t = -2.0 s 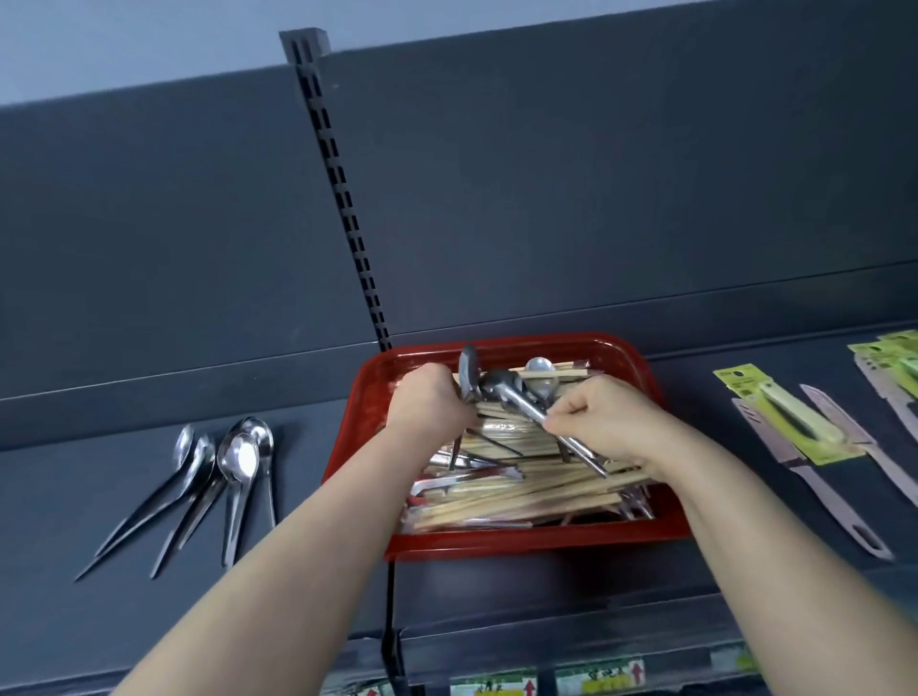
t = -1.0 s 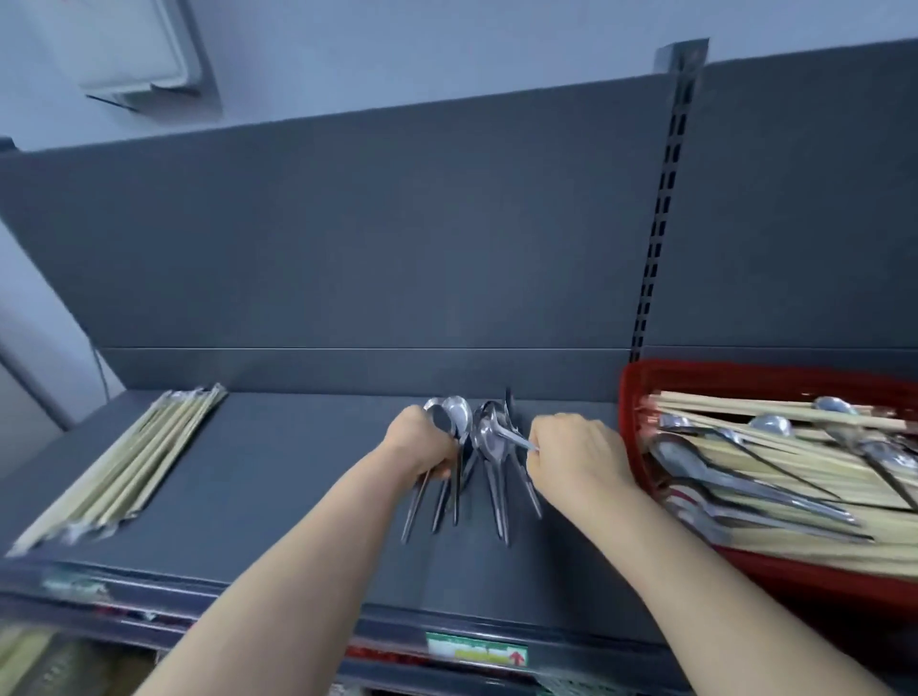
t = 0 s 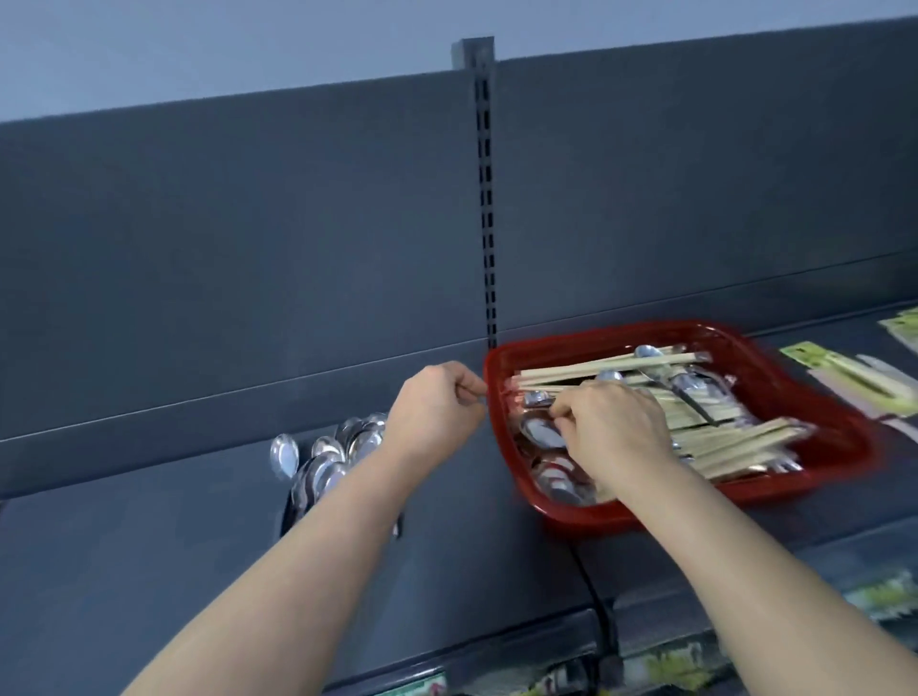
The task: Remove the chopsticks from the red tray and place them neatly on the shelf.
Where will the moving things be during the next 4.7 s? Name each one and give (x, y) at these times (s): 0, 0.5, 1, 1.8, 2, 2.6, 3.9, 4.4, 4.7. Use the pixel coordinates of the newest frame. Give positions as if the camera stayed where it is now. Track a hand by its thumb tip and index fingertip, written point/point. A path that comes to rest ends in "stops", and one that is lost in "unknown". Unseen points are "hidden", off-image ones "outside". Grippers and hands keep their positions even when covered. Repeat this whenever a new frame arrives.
steel soup spoon: (595, 439) (595, 439) (600, 435) (594, 385) (489, 371) (351, 517) (359, 506) (359, 506) hidden
steel soup spoon: hidden hidden (657, 407) (629, 389) (586, 378) (415, 499) (437, 475) stops
pair of steel soup spoons: hidden hidden hidden hidden hidden hidden hidden (592, 414) (463, 397)
steel soup spoon: hidden hidden hidden hidden hidden (615, 432) (590, 433) (624, 392) (536, 383)
left hand: (477, 406)/(485, 394) (535, 416)/(545, 408) (533, 421)/(525, 411) (556, 375)/(552, 377) (454, 351)/(453, 362) (340, 482)/(327, 490) (564, 371)/(571, 373) (538, 379)/(542, 381) (401, 380)/(416, 366)
right hand: (558, 408)/(546, 408) (600, 460)/(601, 455) (651, 398)/(650, 400) (599, 401)/(602, 385) (560, 379)/(561, 366) (420, 490)/(422, 461) (596, 426)/(595, 424) (635, 400)/(648, 416) (545, 388)/(553, 400)

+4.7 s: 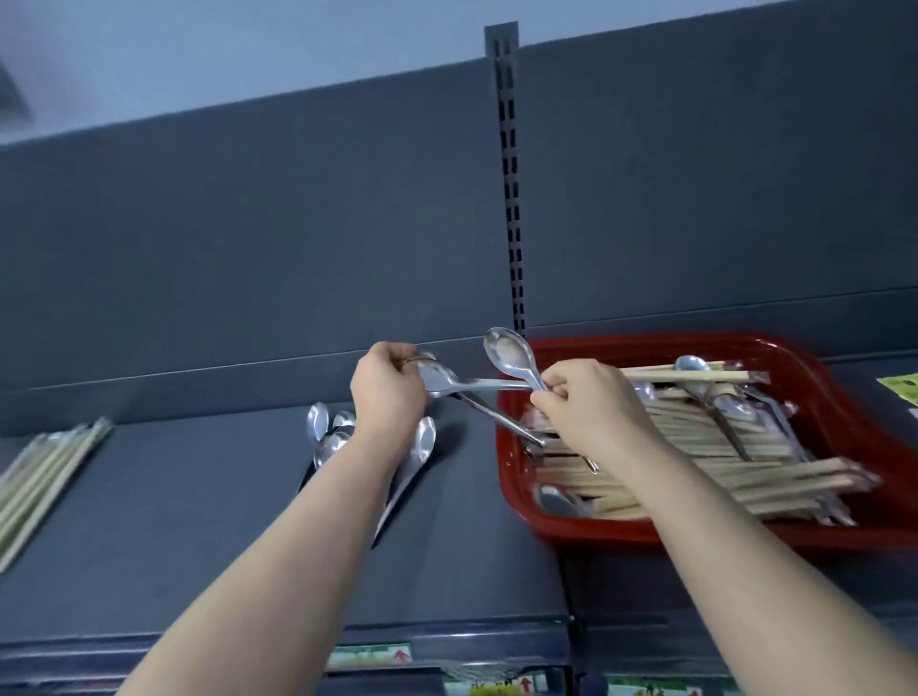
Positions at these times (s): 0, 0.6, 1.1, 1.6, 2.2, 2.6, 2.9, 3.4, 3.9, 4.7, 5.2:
pair of steel soup spoons: (466, 390) (368, 465) (358, 471) (336, 473) (336, 473) (336, 473) (336, 473) (336, 473) (336, 473) hidden hidden
steel soup spoon: (536, 385) (428, 460) (418, 459) (411, 452) (411, 452) (411, 452) (411, 452) (411, 452) hidden hidden hidden
steel soup spoon: hidden (551, 503) (551, 503) (551, 503) (560, 467) (614, 373) (665, 403) (656, 429) (614, 415) (390, 459) (392, 463)
slim steel spoon: (575, 418) (575, 418) (575, 418) (580, 414) (587, 411) (592, 408) (609, 416) (618, 424) (529, 362) (337, 446) hidden
left hand: (404, 367)/(420, 355) (346, 427)/(357, 413) (360, 411)/(384, 401) (537, 402)/(557, 402) (515, 378)/(533, 376) (540, 377)/(553, 374) (557, 386)/(558, 387) (612, 406)/(590, 420) (532, 371)/(513, 347) (336, 456)/(343, 452) (476, 407)/(489, 404)
right hand: (539, 391)/(547, 404) (409, 462)/(418, 468) (425, 441)/(418, 437) (631, 418)/(607, 412) (560, 445)/(559, 438) (642, 332)/(642, 341) (686, 359)/(682, 361) (678, 385)/(668, 371) (639, 377)/(626, 363) (404, 433)/(413, 417) (552, 408)/(540, 402)

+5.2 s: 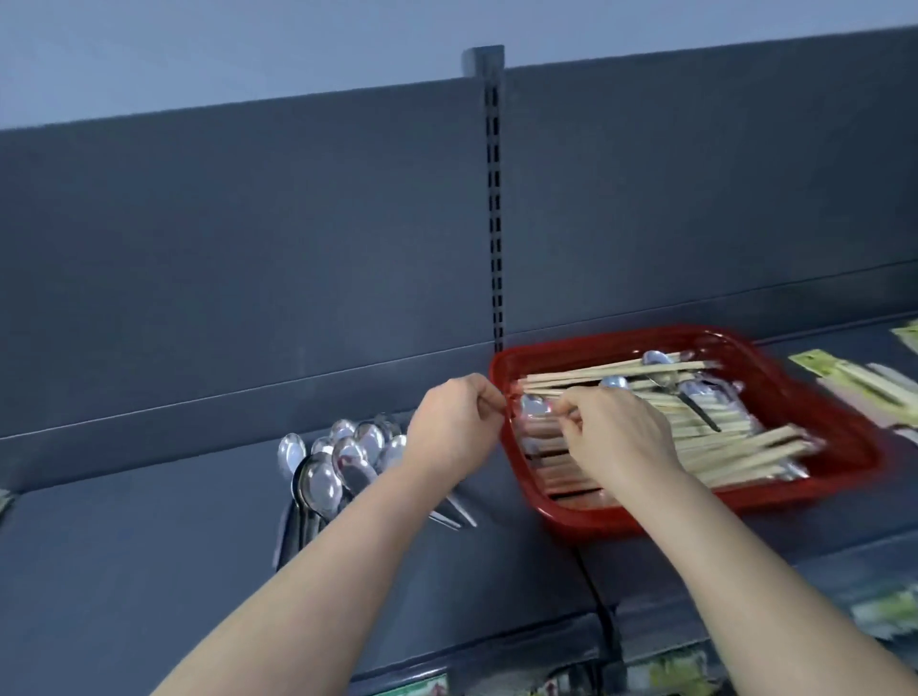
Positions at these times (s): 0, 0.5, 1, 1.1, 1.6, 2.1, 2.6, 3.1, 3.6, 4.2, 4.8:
bunch of wrapped chopsticks: hidden hidden (630, 394) (635, 395) (580, 401) (555, 367) (301, 496) outside outside outside outside
wrapped chopstick pair: hidden hidden hidden (721, 398) (714, 394) (663, 387) (431, 477) outside outside outside outside
left hand: (490, 413)/(503, 409) (610, 401)/(617, 401) (640, 427)/(620, 403) (638, 427)/(626, 411) (588, 394)/(587, 394) (534, 384)/(540, 386) (315, 475)/(326, 485) outside outside outside (158, 617)/(180, 610)
right hand: (565, 407)/(549, 403) (704, 402)/(704, 393) (706, 399)/(681, 392) (721, 401)/(691, 394) (700, 406)/(674, 397) (656, 393)/(642, 385) (424, 467)/(417, 444) outside outside outside (244, 629)/(258, 612)

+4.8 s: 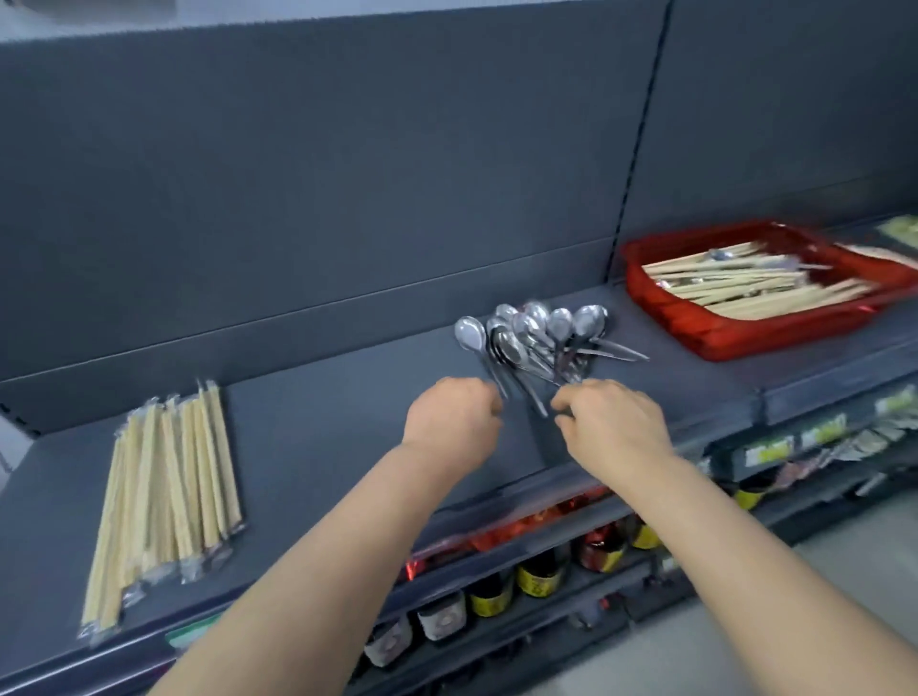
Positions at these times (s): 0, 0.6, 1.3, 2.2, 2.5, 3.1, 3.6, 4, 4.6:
bunch of wrapped chopsticks: hidden hidden hidden (724, 252) (718, 266) (687, 242) (690, 229) (593, 292) (234, 560)
bunch of wrapped chopsticks: hidden hidden hidden (782, 249) (805, 244) (748, 272) (754, 232) (654, 281) (335, 469)
left hand: (485, 413)/(488, 413) (770, 297)/(769, 293) (704, 268)/(692, 263) (725, 262)/(722, 263) (726, 262)/(723, 259) (691, 251)/(685, 262) (692, 241)/(703, 242) (605, 324)/(616, 311) (269, 551)/(217, 557)
right hand: (562, 407)/(553, 405) (895, 295)/(865, 295) (825, 264)/(803, 268) (797, 246)/(791, 256) (818, 239)/(811, 250) (764, 277)/(749, 266) (757, 238)/(763, 243) (658, 284)/(679, 294) (360, 471)/(348, 486)

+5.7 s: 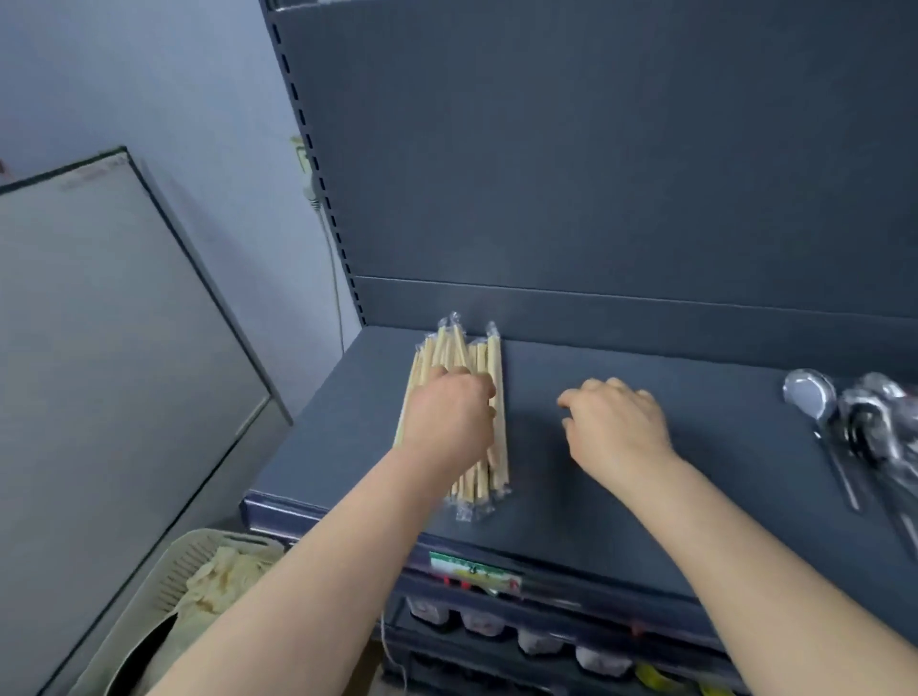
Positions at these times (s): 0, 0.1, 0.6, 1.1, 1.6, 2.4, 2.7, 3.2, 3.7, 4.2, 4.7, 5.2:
bunch of wrapped chopsticks: hidden hidden hidden hidden hidden outside outside outside outside (719, 602) (505, 473) (430, 416)
wrapped chopstick pair: hidden hidden hidden hidden hidden hidden hidden outside outside (905, 572) (609, 471) (478, 409)
left hand: (479, 399)/(485, 391) (521, 414)/(530, 407) outside outside outside outside outside outside outside (753, 615)/(719, 602) (532, 499)/(493, 473) (420, 403)/(402, 385)
right hand: (574, 411)/(559, 403) (625, 437)/(611, 429) outside outside outside outside outside outside outside outside/(847, 490) (634, 470)/(592, 423) (479, 413)/(470, 409)

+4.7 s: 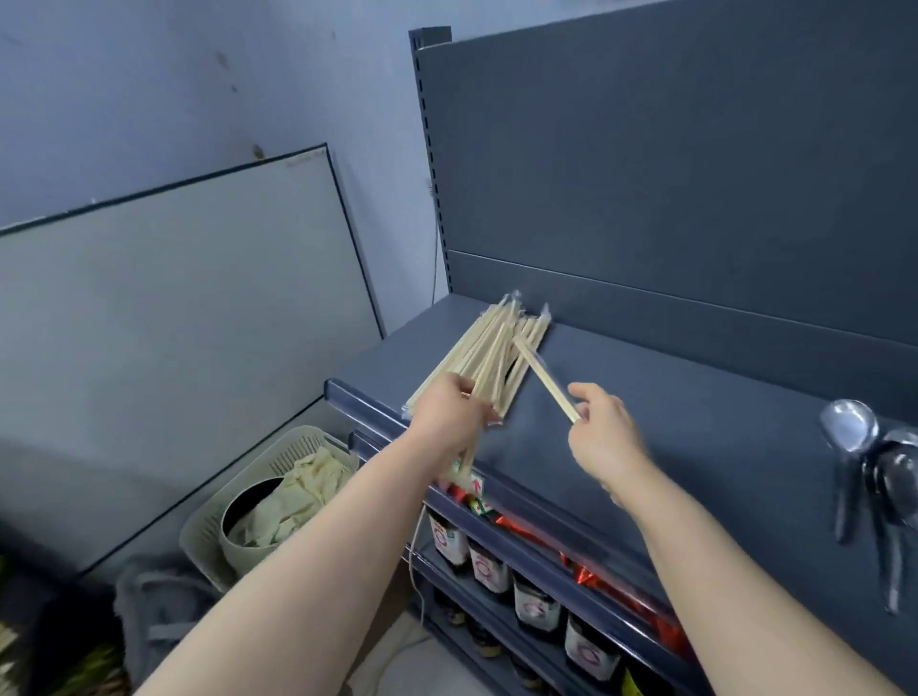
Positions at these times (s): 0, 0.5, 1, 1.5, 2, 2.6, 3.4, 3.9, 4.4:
bunch of wrapped chopsticks: (483, 387) (459, 353) (461, 349) (461, 349) hidden hidden hidden hidden hidden
wrapped chopstick pair: (569, 412) (493, 352) (485, 352) (485, 352) hidden hidden hidden hidden hidden
left hand: (498, 412)/(478, 389) (453, 340)/(447, 328) (499, 352)/(509, 349) (842, 545)/(844, 556) outside outside outside outside outside
right hand: (592, 417)/(573, 377) (492, 355)/(491, 355) (561, 386)/(560, 377) outside unknown

